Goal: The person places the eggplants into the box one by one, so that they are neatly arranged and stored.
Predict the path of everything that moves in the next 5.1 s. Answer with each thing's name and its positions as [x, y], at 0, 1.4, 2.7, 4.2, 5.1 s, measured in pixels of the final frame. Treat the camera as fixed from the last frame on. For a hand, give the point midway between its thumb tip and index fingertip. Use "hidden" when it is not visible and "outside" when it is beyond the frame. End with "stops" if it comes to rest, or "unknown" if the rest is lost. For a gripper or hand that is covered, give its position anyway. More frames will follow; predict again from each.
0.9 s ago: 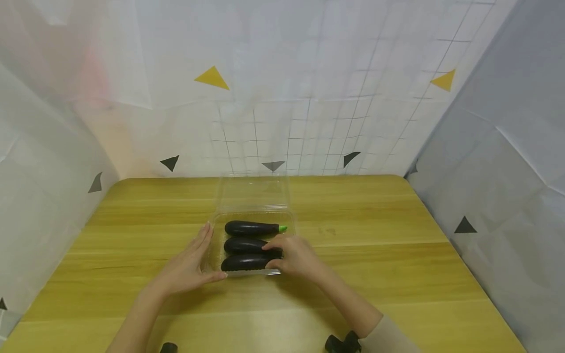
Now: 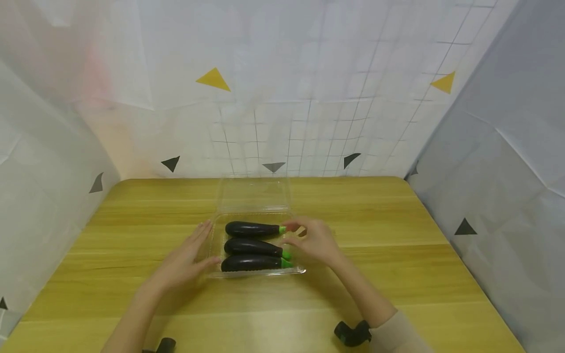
clear plastic clamshell box: [254, 229] [254, 229] [254, 229] [255, 223] [253, 217]
left hand: [222, 240] [220, 222] [223, 210] [223, 203] [222, 204]
right hand: [288, 234] [295, 223] [296, 209] [297, 206] [300, 180]

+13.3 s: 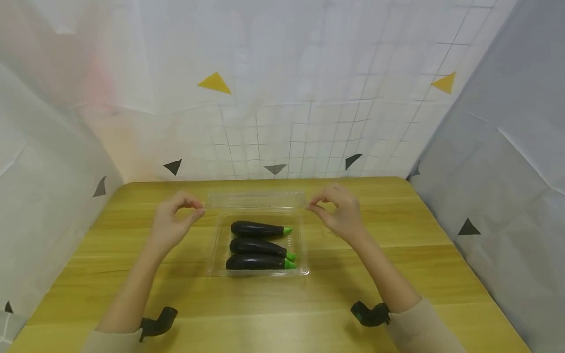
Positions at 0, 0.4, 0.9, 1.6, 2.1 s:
left hand: [208, 210] [210, 232] [214, 258] [217, 274] [218, 275]
right hand: [316, 205] [317, 223] [317, 247] [317, 261] [316, 261]

